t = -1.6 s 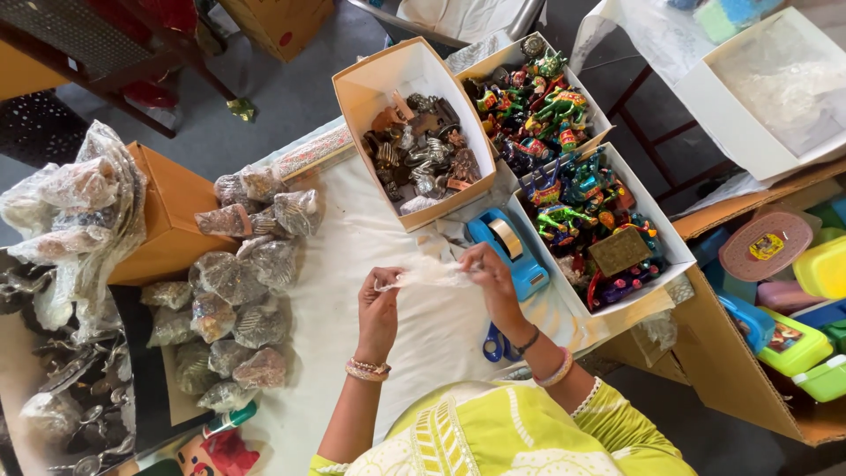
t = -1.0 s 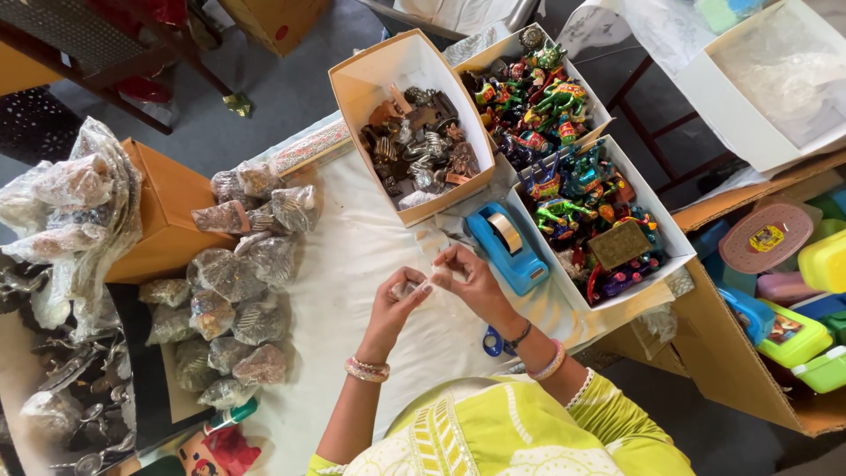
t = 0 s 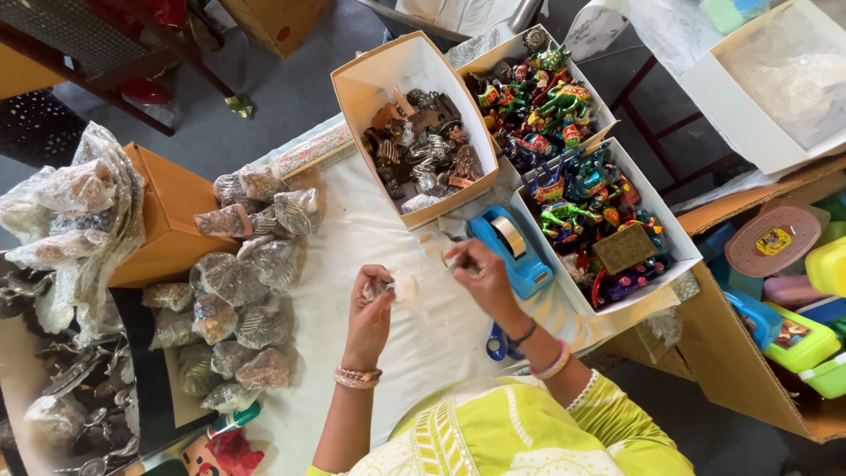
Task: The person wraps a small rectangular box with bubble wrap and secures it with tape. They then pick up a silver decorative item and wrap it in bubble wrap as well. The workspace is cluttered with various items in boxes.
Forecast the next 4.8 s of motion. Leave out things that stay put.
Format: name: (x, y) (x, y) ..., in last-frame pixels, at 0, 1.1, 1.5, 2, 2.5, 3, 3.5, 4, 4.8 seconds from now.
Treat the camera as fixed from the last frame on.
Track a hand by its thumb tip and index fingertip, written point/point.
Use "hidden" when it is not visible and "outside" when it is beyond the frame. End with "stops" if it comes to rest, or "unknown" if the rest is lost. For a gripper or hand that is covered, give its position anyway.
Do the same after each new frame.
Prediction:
small clear plastic wrap piece: (412, 287) (431, 287) (447, 286) (422, 285) (420, 274) (430, 276) (440, 285) (429, 273) (414, 309)
left hand: (395, 293)/(387, 279) (416, 296)/(420, 284) (423, 305)/(417, 310) (395, 279)/(406, 276) (377, 278)/(359, 256) (390, 294)/(392, 281) (416, 305)/(416, 276) (405, 300)/(391, 260) (411, 322)/(406, 300)
right hand: (449, 273)/(445, 257) (444, 268)/(448, 258) (469, 249)/(472, 242) (441, 271)/(442, 241) (441, 265)/(430, 272) (454, 254)/(451, 254) (452, 242)/(447, 250) (453, 241)/(450, 250) (422, 314)/(408, 292)

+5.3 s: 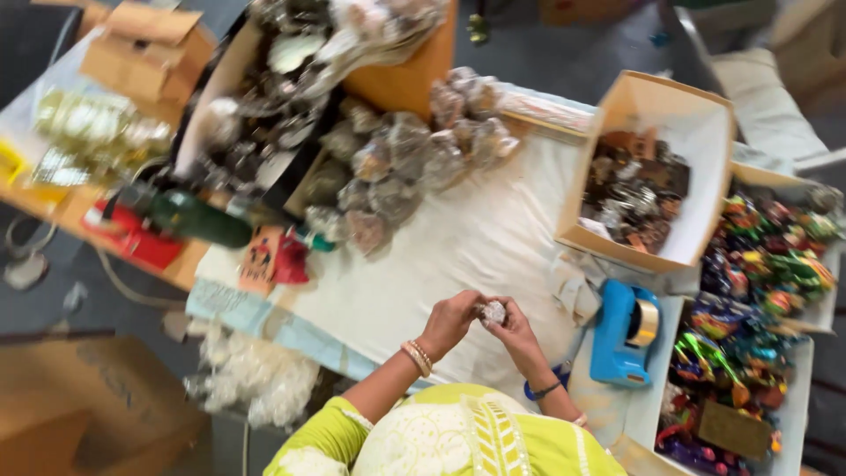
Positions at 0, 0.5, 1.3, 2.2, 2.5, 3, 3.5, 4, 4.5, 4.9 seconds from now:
small clear plastic wrap piece: (493, 312) (404, 328) hidden hidden hidden hidden hidden hidden hidden hidden
clear bubble wrap sheet: hidden hidden hidden (233, 293) (192, 293) (252, 294) (429, 268) (493, 308) (507, 331) (520, 297)
left hand: (480, 313)/(485, 301) (394, 331)/(387, 322) (282, 365)/(278, 361) (257, 305)/(244, 296) (188, 307)/(183, 300) (219, 301)/(217, 295) (419, 288)/(410, 262) (468, 298)/(472, 278) (486, 304)/(498, 289) (441, 258)/(442, 251)
right hand: (489, 318)/(489, 303) (463, 323)/(466, 313) (466, 323)/(473, 315) (471, 324)/(477, 315) (475, 324)/(482, 314) (474, 315)/(479, 309) (447, 295)/(455, 279) (536, 313)/(538, 310) (531, 326)/(535, 313) (604, 323)/(614, 324)

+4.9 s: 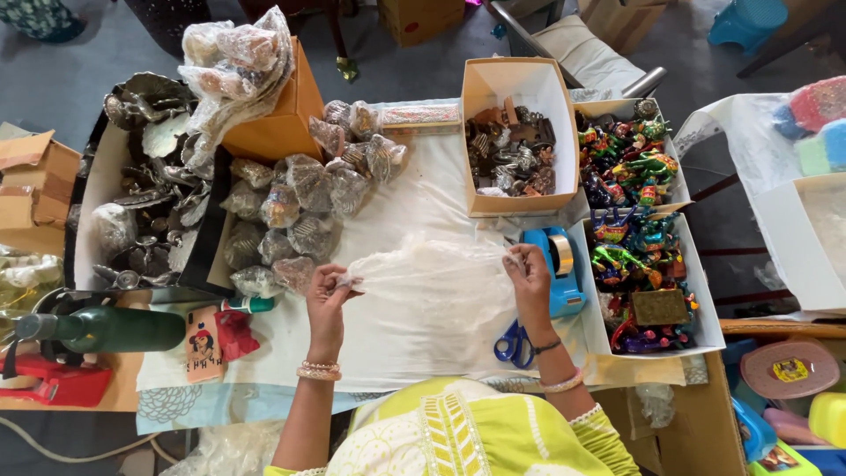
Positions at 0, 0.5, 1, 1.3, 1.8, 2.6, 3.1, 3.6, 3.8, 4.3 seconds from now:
clear bubble wrap sheet: (430, 275) (424, 301) (432, 302) (424, 307) (437, 302) (440, 305) stops
left hand: (348, 279)/(345, 272) (384, 323)/(371, 311) (385, 286)/(383, 293) (389, 292)/(378, 289) (410, 325)/(400, 297) (409, 327)/(408, 290) (408, 327)/(411, 295) (408, 326)/(412, 292) (407, 325)/(413, 291) (407, 321)/(404, 288)
right hand: (504, 259)/(511, 255) (461, 286)/(467, 274) (460, 334)/(453, 296) (433, 286)/(433, 277) (425, 265)/(428, 262) (411, 277)/(412, 272) (415, 259)/(409, 257) (407, 277)/(407, 274) (406, 275)/(406, 271) (410, 261)/(414, 260)

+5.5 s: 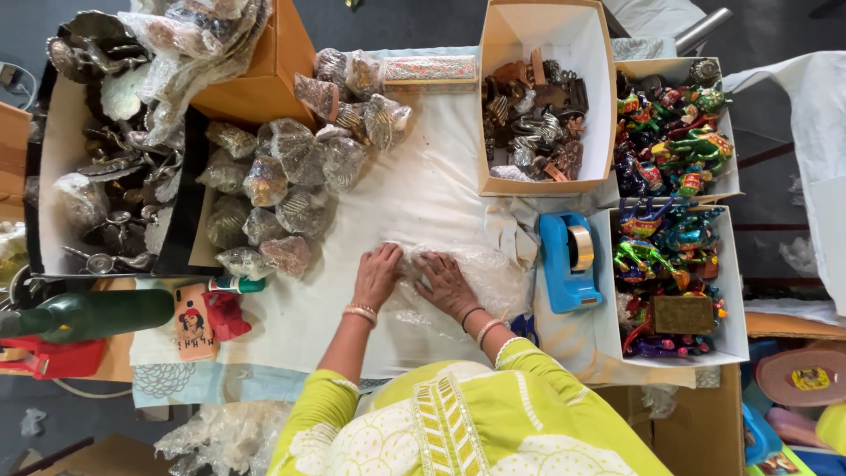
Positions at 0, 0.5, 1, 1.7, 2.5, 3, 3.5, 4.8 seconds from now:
clear bubble wrap sheet: (456, 284) (451, 281) (451, 278) (449, 287) (437, 282) (438, 283) (438, 280) (446, 273)
left hand: (402, 272)/(402, 249) (414, 286)/(396, 248) (417, 293)/(399, 254) (416, 293)/(396, 256) (409, 291)/(409, 265) (410, 292)/(409, 262) stops
right hand: (416, 283)/(416, 257) (413, 255)/(408, 239) (422, 238)/(426, 237) (421, 242)/(424, 238) (394, 239)/(401, 235) (402, 245)/(408, 243) (399, 207)/(400, 205) (408, 246)/(404, 237)

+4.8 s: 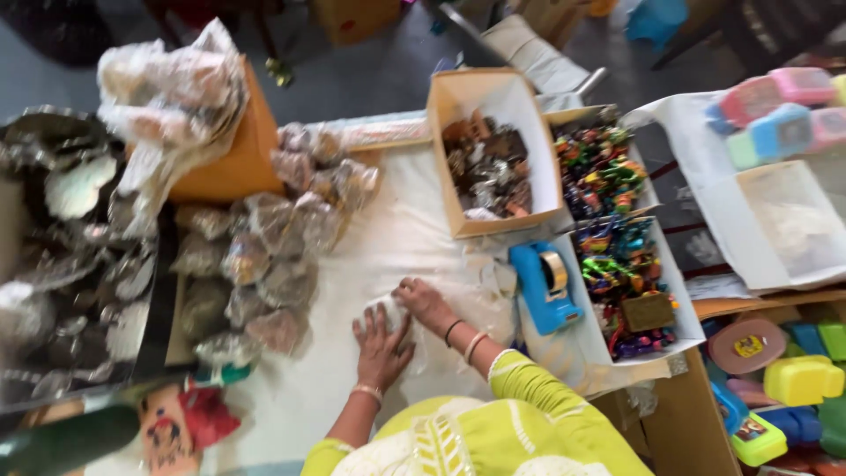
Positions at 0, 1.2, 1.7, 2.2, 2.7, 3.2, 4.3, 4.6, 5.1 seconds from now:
left hand: (412, 347)/(407, 311) (394, 336)/(387, 313) (384, 302)/(388, 297) (386, 301)/(385, 298) (379, 291)/(377, 290) (376, 292)/(370, 290) (393, 313)/(399, 310) (389, 316)/(398, 309) (375, 290)/(352, 271)
right hand: (400, 301)/(395, 293) (410, 325)/(407, 293) stops

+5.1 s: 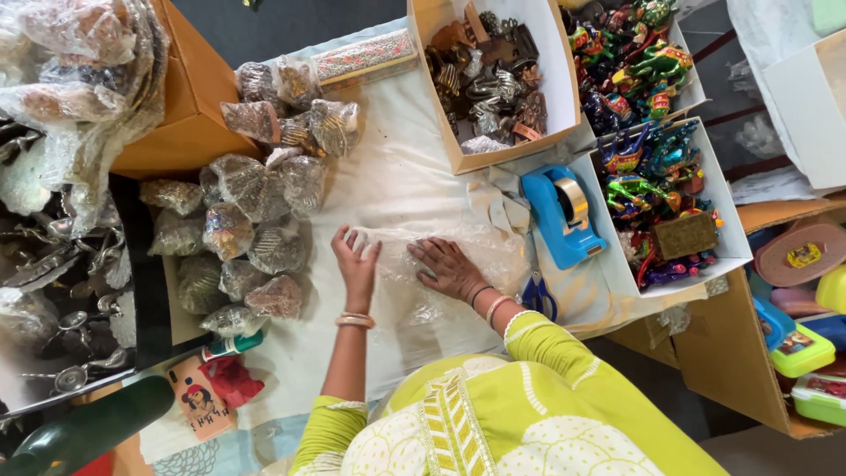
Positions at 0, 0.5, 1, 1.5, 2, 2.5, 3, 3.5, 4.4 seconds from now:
clear bubble wrap sheet: (443, 271) (440, 270) (444, 271) (437, 271) (442, 265) (439, 263) (442, 263) (428, 266) (427, 277)
crumpled white paper scraps: (498, 205) (498, 205) (498, 205) (498, 205) (498, 205) (498, 205) (498, 205) (496, 197) (512, 215)
left hand: (375, 242)/(346, 225) (358, 232)/(357, 236) (410, 276)/(390, 245) (392, 282)/(367, 249) (429, 315)/(399, 276) (424, 287)/(411, 261) (403, 269)/(375, 231) (429, 307)/(414, 273) (402, 306)/(384, 283)
right hand: (419, 274)/(409, 243) (420, 275)/(408, 245) (420, 276)/(410, 246) (452, 234)/(442, 225) (475, 202)/(480, 200) (468, 267)/(468, 252) (484, 296)/(482, 278) (461, 218)/(461, 205) (507, 217)/(520, 201)

